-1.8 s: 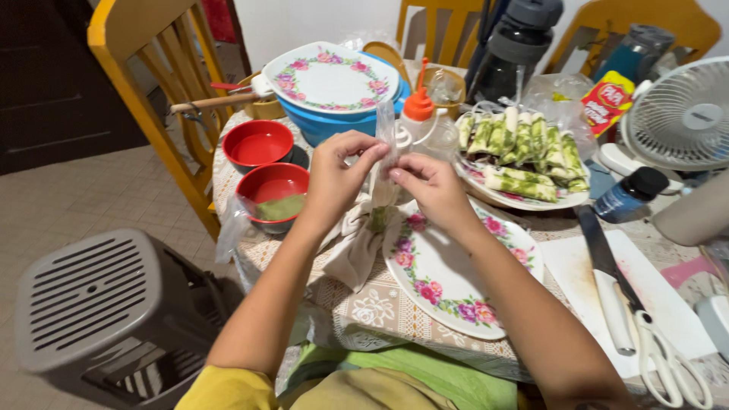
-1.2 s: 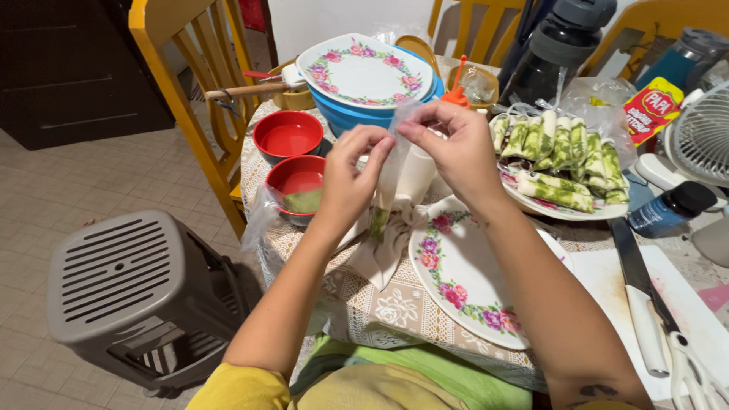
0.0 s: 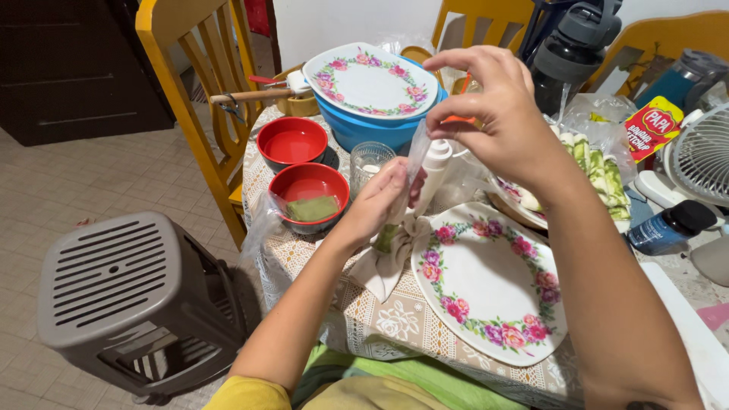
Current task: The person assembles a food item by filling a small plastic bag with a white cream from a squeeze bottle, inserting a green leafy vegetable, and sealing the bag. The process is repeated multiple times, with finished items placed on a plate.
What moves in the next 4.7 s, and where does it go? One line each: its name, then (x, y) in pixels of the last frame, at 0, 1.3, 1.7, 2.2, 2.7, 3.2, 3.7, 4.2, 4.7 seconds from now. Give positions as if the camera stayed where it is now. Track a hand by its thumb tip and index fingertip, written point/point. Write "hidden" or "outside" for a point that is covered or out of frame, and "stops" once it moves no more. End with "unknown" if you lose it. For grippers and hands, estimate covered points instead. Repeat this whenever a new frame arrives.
narrow clear plastic bag with green and white filling: (404, 189) (409, 184) (412, 181) (419, 178) (407, 172) (407, 167) (410, 163) (417, 166) (423, 160)
white squeeze bottle: (432, 173) (432, 173) (432, 173) (432, 173) (432, 173) (430, 166) (469, 138) (520, 101) (549, 73)
left hand: (401, 167)/(422, 175) (425, 151)/(416, 150) (415, 161)/(429, 161) (433, 165)/(428, 146) (405, 168)/(420, 168) (404, 162)/(418, 164) (406, 162)/(422, 164) (416, 163)/(427, 159) (420, 164)/(430, 161)
right hand: (435, 141)/(435, 132) (444, 142)/(448, 135) (442, 150)/(435, 136) (436, 138)/(446, 140) (465, 113)/(469, 97) (420, 193)/(441, 156) (447, 149)/(479, 107) (511, 131)/(506, 74) (530, 115)/(512, 62)

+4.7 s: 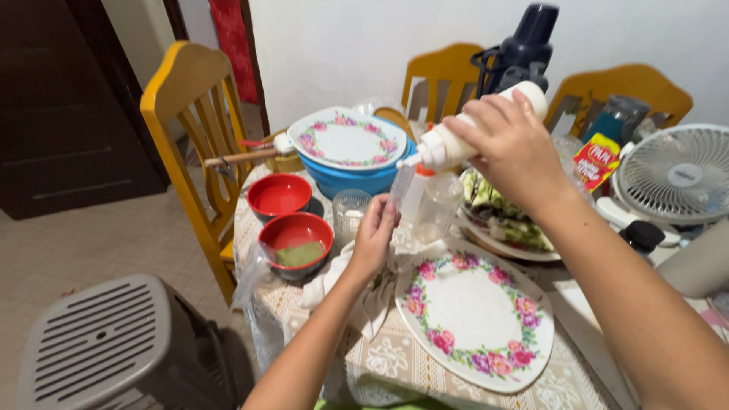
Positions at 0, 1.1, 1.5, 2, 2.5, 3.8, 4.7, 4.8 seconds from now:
narrow clear plastic bag with green and white filling: (394, 203) (395, 203) (387, 202) (384, 224) (388, 220) (390, 235) (443, 205) (456, 188)
white squeeze bottle: (476, 128) (477, 121) (455, 169) (406, 206) (419, 220) stops
left hand: (391, 206)/(401, 203) (392, 206)/(403, 204) (382, 203)/(394, 205) (383, 204)/(391, 209) (389, 206)/(395, 210) (400, 229)/(398, 225) (452, 193)/(441, 194) (462, 175)/(456, 173)
right hand: (473, 159)/(449, 120) (473, 144)/(444, 119) (442, 186)/(461, 145) (392, 219)/(412, 195) (410, 199)/(417, 183) (403, 178)/(392, 186) (503, 136)/(469, 129) (492, 160)/(478, 146)

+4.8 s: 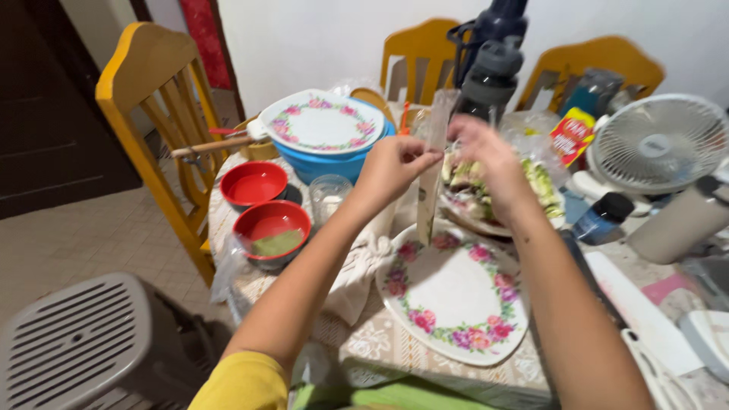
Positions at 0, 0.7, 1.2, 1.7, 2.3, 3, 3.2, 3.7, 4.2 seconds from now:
narrow clear plastic bag with green and white filling: (432, 171) (457, 106) (424, 173) (421, 174) (467, 141) (438, 205) (425, 215) (427, 225) (425, 217)
left hand: (438, 157)/(432, 156) (470, 87)/(459, 90) (425, 159)/(418, 162) (427, 158)/(422, 158) (489, 85)/(488, 91) (429, 192)/(441, 178) (429, 195)/(442, 186) (433, 198)/(445, 202) (430, 199)/(440, 217)
right hand: (466, 140)/(452, 126) (453, 138)/(447, 130) (438, 168)/(440, 164) (443, 167)/(443, 162) (492, 124)/(474, 121) (450, 175)/(442, 185) (435, 186)/(424, 190) (438, 176)/(421, 182) (452, 159)/(427, 154)

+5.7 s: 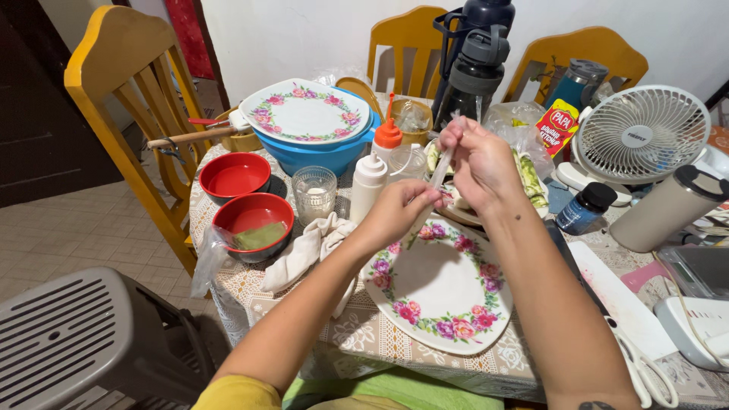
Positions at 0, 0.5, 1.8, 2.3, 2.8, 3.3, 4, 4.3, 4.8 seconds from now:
narrow clear plastic bag with green and white filling: (428, 203) (436, 105) (414, 145) (447, 129) (429, 180) (429, 182) (387, 214) (334, 219) (303, 201)
left hand: (435, 194)/(438, 205) (451, 83)/(453, 98) (421, 124)/(412, 128) (458, 96)/(458, 96) (457, 135)/(452, 158) (433, 133)/(445, 127) (388, 207)/(400, 219) (334, 205)/(347, 219) (309, 196)/(319, 208)
right hand: (452, 132)/(457, 129) (480, 117)/(465, 111) (445, 151)/(444, 141) (466, 121)/(446, 124) (442, 160)/(425, 168) (445, 158)/(431, 165) (394, 169)/(386, 183) (333, 166)/(334, 183) (305, 156)/(298, 166)

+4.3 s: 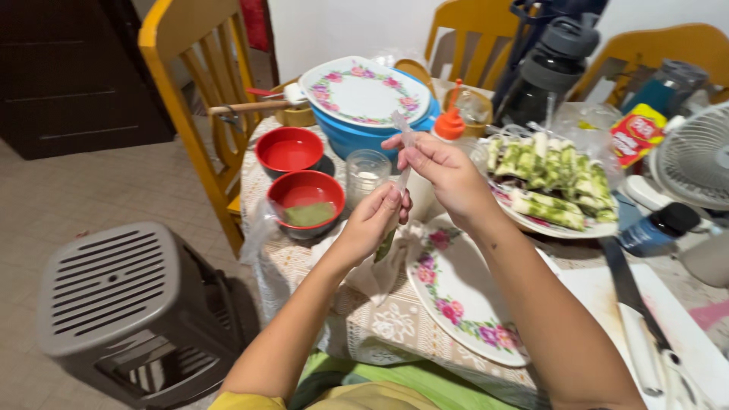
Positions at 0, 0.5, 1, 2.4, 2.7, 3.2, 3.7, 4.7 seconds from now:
narrow clear plastic bag with green and white filling: (396, 205) (365, 182) (346, 198) (332, 177) (333, 171) (333, 165) (334, 162) (349, 194)
left hand: (396, 191)/(407, 206) (371, 178)/(378, 191) (349, 168)/(351, 179) (342, 123)/(339, 137) (342, 117)/(340, 130) (340, 106)/(340, 119) (340, 102)/(341, 115) (348, 160)/(358, 179)
right hand: (408, 151)/(404, 169) (375, 137)/(366, 146) (377, 145)/(367, 117) (361, 153)/(351, 143) (368, 155)/(353, 142) (365, 159)/(353, 153) (359, 160)/(353, 157) (411, 168)/(398, 163)

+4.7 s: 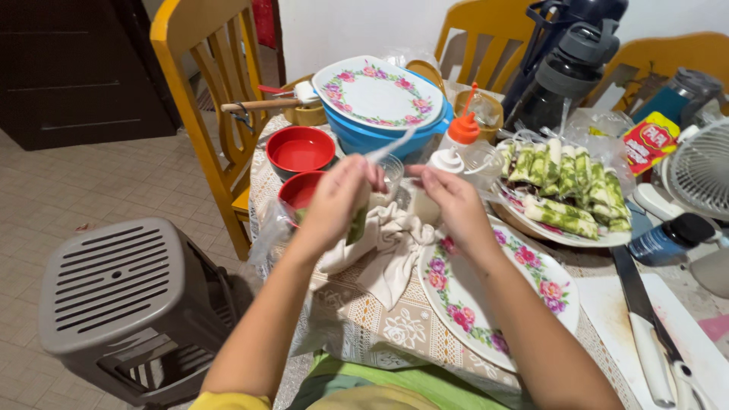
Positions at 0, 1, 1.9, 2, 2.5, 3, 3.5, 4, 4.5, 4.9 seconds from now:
narrow clear plastic bag with green and white filling: (362, 199) (414, 233) (389, 221) (387, 220) (384, 224) (415, 221) (446, 218) (439, 246) (433, 244) (451, 253)
left hand: (361, 164)/(371, 183) (425, 211)/(434, 216) (401, 196)/(405, 191) (402, 191)/(406, 189) (391, 155)/(396, 173) (393, 183)/(427, 191) (431, 248)/(429, 224) (429, 243)/(450, 248) (429, 240)/(444, 243) (430, 234)/(450, 219)
right hand: (425, 172)/(410, 166) (428, 161)/(426, 180) (411, 203)/(396, 201) (406, 203)/(392, 201) (392, 202)/(387, 211) (432, 186)/(428, 199) (467, 191)/(462, 201) (466, 202)/(458, 210) (458, 198)/(443, 207) (462, 202)/(442, 195)

